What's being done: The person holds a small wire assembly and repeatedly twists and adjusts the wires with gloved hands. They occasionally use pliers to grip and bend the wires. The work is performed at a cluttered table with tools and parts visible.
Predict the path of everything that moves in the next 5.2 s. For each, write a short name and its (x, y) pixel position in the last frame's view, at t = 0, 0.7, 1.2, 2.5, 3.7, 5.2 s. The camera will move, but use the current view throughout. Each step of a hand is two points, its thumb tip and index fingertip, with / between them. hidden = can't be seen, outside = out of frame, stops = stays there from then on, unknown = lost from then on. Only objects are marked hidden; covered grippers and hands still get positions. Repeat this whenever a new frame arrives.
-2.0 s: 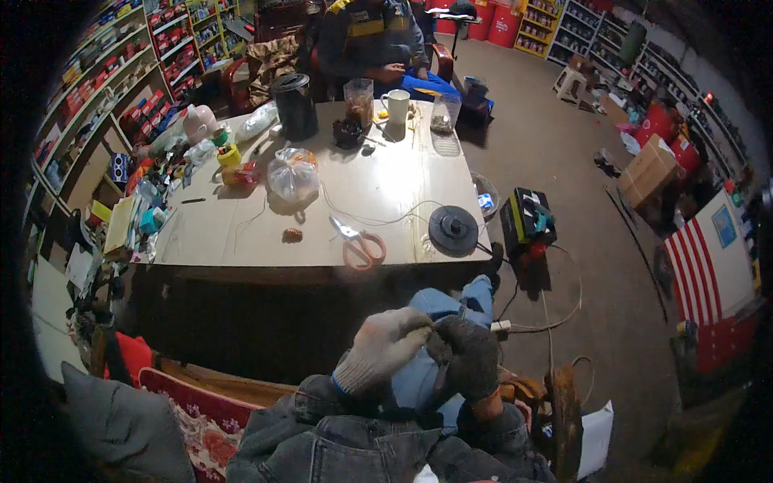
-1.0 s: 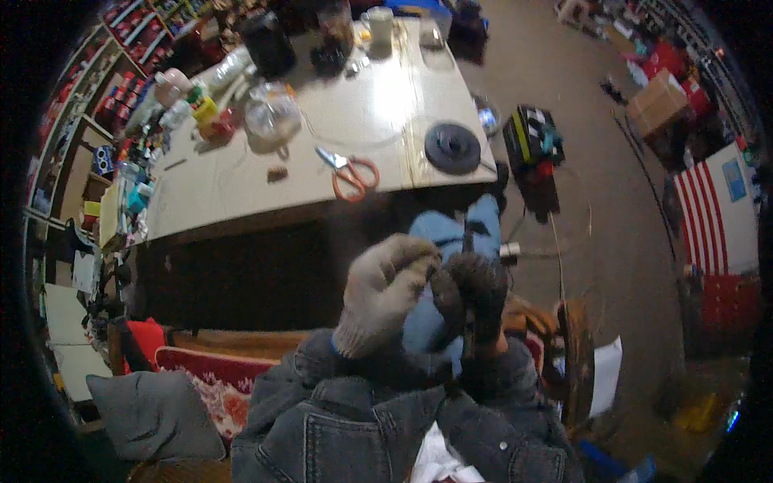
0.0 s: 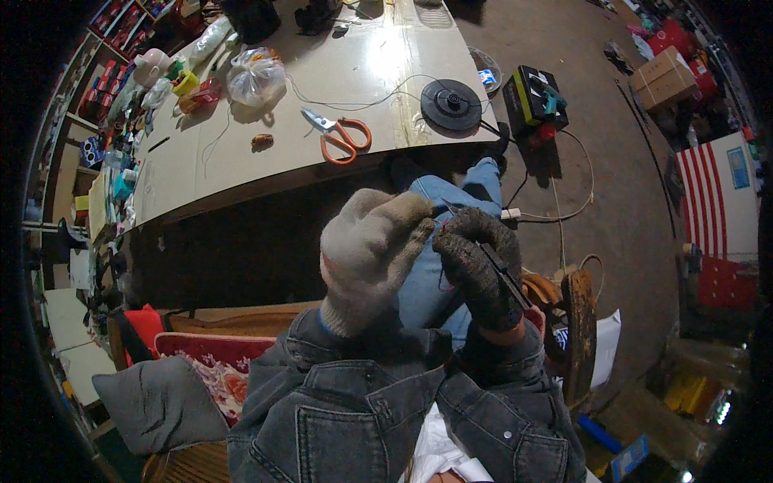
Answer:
small red wire assembly: (437, 223) (423, 222) (333, 208) (425, 240) (419, 227) (404, 230)
slim metal utility knife: (489, 255) (462, 261) (425, 282) hidden hidden hidden
left hand: (425, 226)/(420, 200) (418, 229)/(416, 208) (295, 166)/(318, 152) (420, 246)/(415, 225) (416, 251)/(408, 227) (395, 241)/(393, 223)
right hand: (439, 246)/(440, 239) (426, 243)/(429, 243) (399, 282)/(400, 270) (470, 283)/(481, 245) (426, 284)/(441, 242) (395, 310)/(403, 263)

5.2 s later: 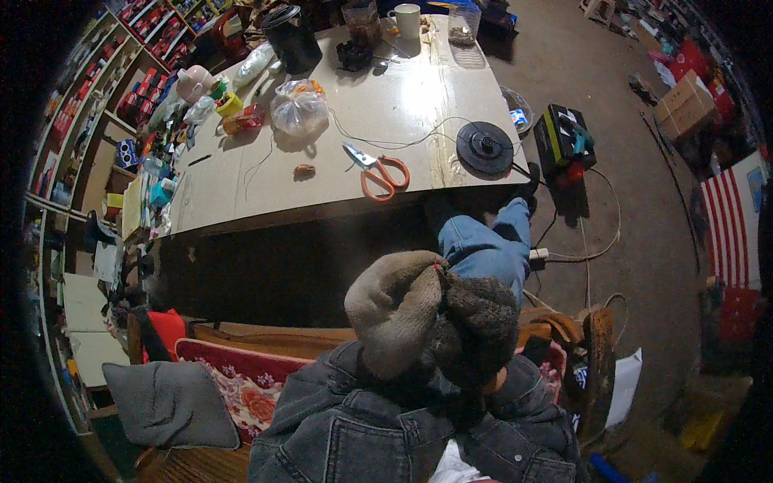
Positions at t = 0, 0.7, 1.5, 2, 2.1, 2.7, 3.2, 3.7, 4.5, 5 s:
small red wire assembly: (438, 267) (442, 265) (461, 262) (465, 264) (464, 256) (455, 268) (453, 262) (451, 253) (477, 251) (472, 262)
slim metal utility knife: hidden hidden (498, 289) (500, 300) (494, 299) (483, 305) (485, 296) (500, 291) (522, 282) (516, 301)
left hand: (430, 277)/(429, 261) (434, 268)/(436, 255) (454, 277)/(459, 256) (460, 292)/(469, 271) (461, 293)/(467, 272) (447, 266)/(450, 252) (451, 267)/(452, 251) (440, 249)/(447, 244) (453, 258)/(453, 240) (458, 278)/(464, 241)
right hand: (425, 339)/(436, 297) (435, 340)/(449, 299) (473, 278)/(474, 258) (466, 291)/(471, 276) (453, 295)/(463, 272) (453, 289)/(460, 276) (459, 277)/(466, 261) (440, 284)/(450, 264) (500, 250)/(492, 243) (488, 261)/(484, 256)

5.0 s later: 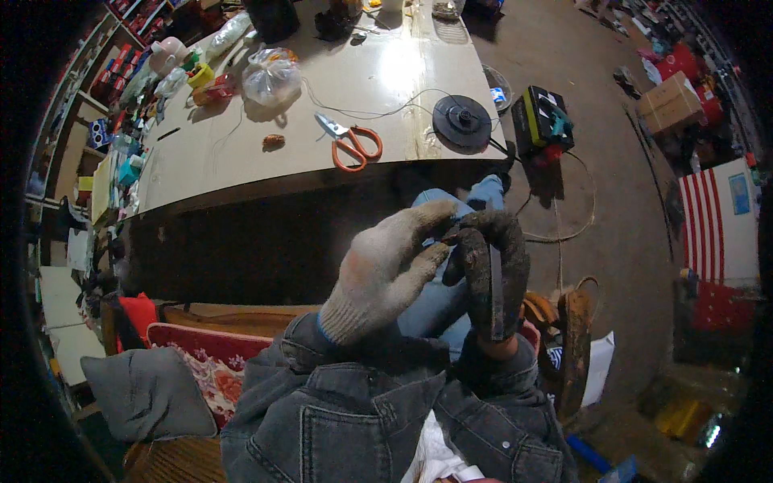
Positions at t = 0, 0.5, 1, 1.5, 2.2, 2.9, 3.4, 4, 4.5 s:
small red wire assembly: (449, 235) (451, 245) (451, 248) (451, 257) (457, 256) (473, 248) (448, 241) (456, 265) (430, 247)
slim metal utility knife: (495, 278) (505, 287) (504, 290) (507, 282) (511, 287) (527, 275) (516, 274) (506, 295) hidden
left hand: (434, 252)/(441, 213) (426, 255)/(437, 241) (422, 261)/(436, 251) (423, 260)/(433, 252) (434, 254)/(448, 251) (442, 255)/(450, 256) (426, 258)/(436, 210) (446, 259)/(456, 255) (400, 215)/(420, 219)
right hand: (466, 235)/(463, 230) (472, 244)/(469, 235) (471, 248)/(465, 232) (460, 253)/(449, 247) (442, 278)/(451, 256) (475, 248)/(464, 245) (470, 243)/(465, 237) (452, 271)/(463, 242) (481, 238)/(497, 220)

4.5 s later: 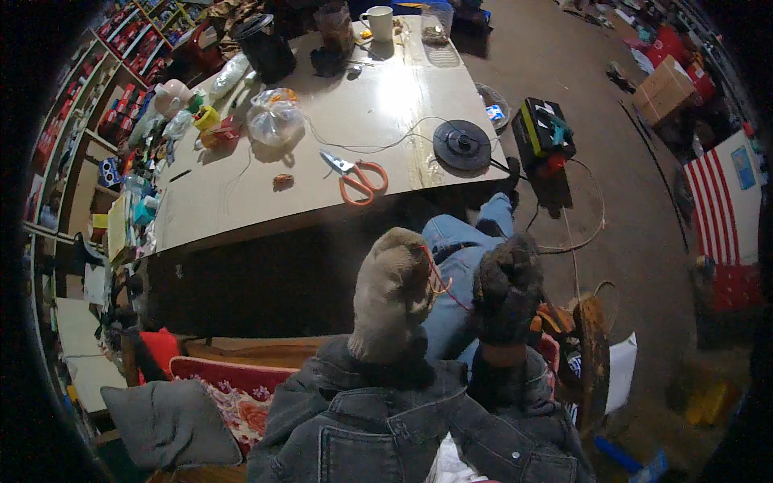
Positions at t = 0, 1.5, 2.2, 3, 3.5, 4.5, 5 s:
small red wire assembly: (435, 275) (380, 289) (384, 324) (389, 365) (403, 291) (410, 251) (423, 264)
slim metal utility knife: hidden (428, 334) (420, 408) (475, 384) (538, 212) (531, 258) (476, 300)
round black kettle base: (461, 146) (461, 146) (461, 146) (461, 146) (511, 173) (459, 140) (459, 140)
left hand: (405, 248)/(424, 250) (365, 305)/(360, 267) (345, 373)/(369, 339) (364, 319)/(369, 298) (357, 235)/(370, 230) (389, 227)/(400, 218) (419, 268)/(420, 254)
right hand: (485, 261)/(499, 241) (393, 310)/(393, 298) (396, 394)/(396, 382) (442, 364)/(442, 348) (535, 197)/(544, 195) (470, 239)/(467, 216) (434, 301)/(435, 272)

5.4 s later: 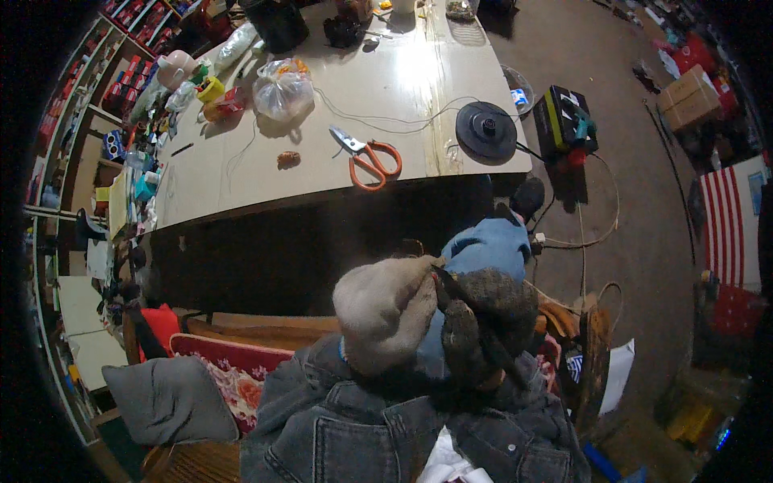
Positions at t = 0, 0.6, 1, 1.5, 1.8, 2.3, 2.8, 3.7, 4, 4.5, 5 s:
small red wire assembly: (434, 270) (432, 259) (428, 260) (428, 261) (423, 265) (426, 267) (424, 266) (412, 266) stops
slim metal utility knife: (481, 328) (478, 314) (474, 319) (457, 320) (452, 317) (464, 326) (461, 329) hidden hidden hidden hidden
left hand: (432, 283)/(433, 261) (431, 274)/(430, 256) (432, 278)/(427, 257) (422, 279)/(424, 259) (420, 279)/(425, 265) (423, 276)/(427, 265) (421, 276)/(425, 265) (409, 279)/(414, 263) (404, 276)/(409, 259) (405, 283)/(405, 261) (403, 278)/(415, 257)
right hand: (451, 266)/(455, 235) (441, 309)/(445, 279) (434, 315)/(438, 286) (420, 328)/(422, 298) (417, 336)/(421, 312) (426, 334)/(430, 306) (424, 331)/(428, 300) (415, 345)/(410, 310) (413, 346)/(407, 313) (413, 342)/(401, 318) (414, 341)/(401, 323)

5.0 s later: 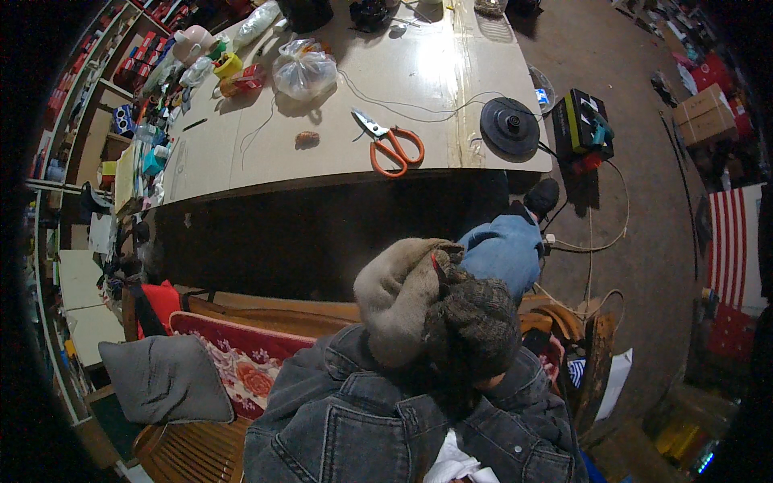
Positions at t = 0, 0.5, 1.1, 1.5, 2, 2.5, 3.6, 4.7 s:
small red wire assembly: (435, 260) (434, 256) (433, 255) (432, 254) (440, 246) (446, 239) (465, 253) (473, 241)
slim metal utility knife: hidden hidden hidden hidden (476, 311) (487, 291) (517, 263) (502, 278)
left hand: (430, 269)/(442, 247) (433, 259)/(450, 248) (426, 255)/(444, 243) (428, 254)/(446, 240) (433, 255)/(440, 218) (441, 255)/(442, 221) (445, 269)/(455, 245) (455, 277)/(458, 255)
right hand: (434, 333)/(422, 314) (429, 334)/(417, 316) (425, 336)/(419, 315) (423, 339)/(423, 312) (432, 286)/(453, 251) (439, 276)/(456, 249) (485, 237)/(501, 226) (461, 280)/(464, 254)

